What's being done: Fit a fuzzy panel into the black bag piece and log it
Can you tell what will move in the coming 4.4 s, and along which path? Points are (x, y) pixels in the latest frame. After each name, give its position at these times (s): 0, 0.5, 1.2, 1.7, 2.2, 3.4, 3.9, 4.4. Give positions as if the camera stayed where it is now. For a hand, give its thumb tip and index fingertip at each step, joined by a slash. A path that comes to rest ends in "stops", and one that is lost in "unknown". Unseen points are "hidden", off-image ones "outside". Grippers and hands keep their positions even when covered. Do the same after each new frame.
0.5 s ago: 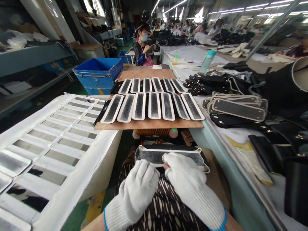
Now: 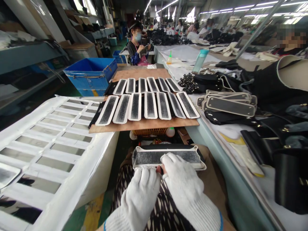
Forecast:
right hand: (167, 164)/(163, 167) (178, 170)/(177, 171) (182, 168)/(178, 163) (179, 183)/(170, 171) (187, 173)/(181, 172) (194, 182)/(186, 171) (160, 174)/(154, 168) (155, 172)/(150, 169)

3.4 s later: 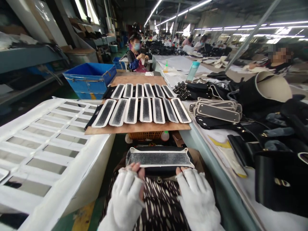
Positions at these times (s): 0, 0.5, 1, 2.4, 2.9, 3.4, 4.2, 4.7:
yellow scraper tool with wrapped handle: (228, 152) (228, 152) (228, 152) (232, 147) (225, 144) (208, 152) (204, 187) (200, 185)
left hand: (137, 180)/(144, 168) (139, 165)/(129, 148) (138, 161)/(129, 150) unknown
right hand: (183, 182)/(177, 172) (152, 174)/(147, 169) (147, 172)/(143, 170) (226, 160)/(231, 152) (261, 157)/(272, 159) (221, 159)/(212, 154) (203, 179)/(205, 190) (195, 175)/(197, 181)

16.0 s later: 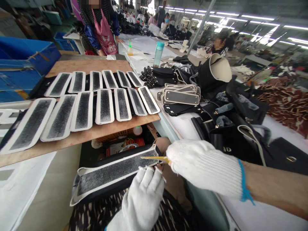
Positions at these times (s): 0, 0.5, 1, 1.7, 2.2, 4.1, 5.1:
yellow scraper tool with wrapped handle: (165, 159) (178, 158) (175, 161) (177, 155) (162, 142) (158, 145) (161, 152)
left hand: (151, 193)/(165, 177) (151, 188)/(157, 174) (153, 184)/(157, 175) (156, 180)/(156, 170) (149, 169)/(149, 163) (145, 172)/(142, 152) (152, 185)/(151, 153)
right hand: (184, 159)/(181, 164) (181, 160)/(186, 161) (181, 163)/(183, 164) (177, 154)/(186, 161) (156, 137)/(163, 138) (143, 137)/(152, 136) (156, 137)/(163, 142)

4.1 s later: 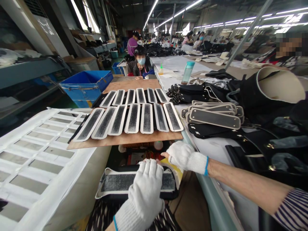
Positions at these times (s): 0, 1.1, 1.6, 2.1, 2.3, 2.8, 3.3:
black bag piece with white-edged fuzzy panel: (137, 182) (132, 181) (134, 181) (137, 180) (131, 184) (131, 187) hidden
yellow scraper tool with wrapped handle: (176, 167) (178, 177) (180, 178) (178, 174) (170, 172) (130, 164) (118, 163)
left hand: (157, 193)/(158, 170) (164, 213)/(167, 174) unknown
right hand: (160, 153)/(171, 155) (174, 157)/(182, 166) (176, 157)/(185, 167) (169, 156)/(177, 166) (164, 154)/(171, 167) (120, 149)/(132, 151) (94, 160)/(113, 153)

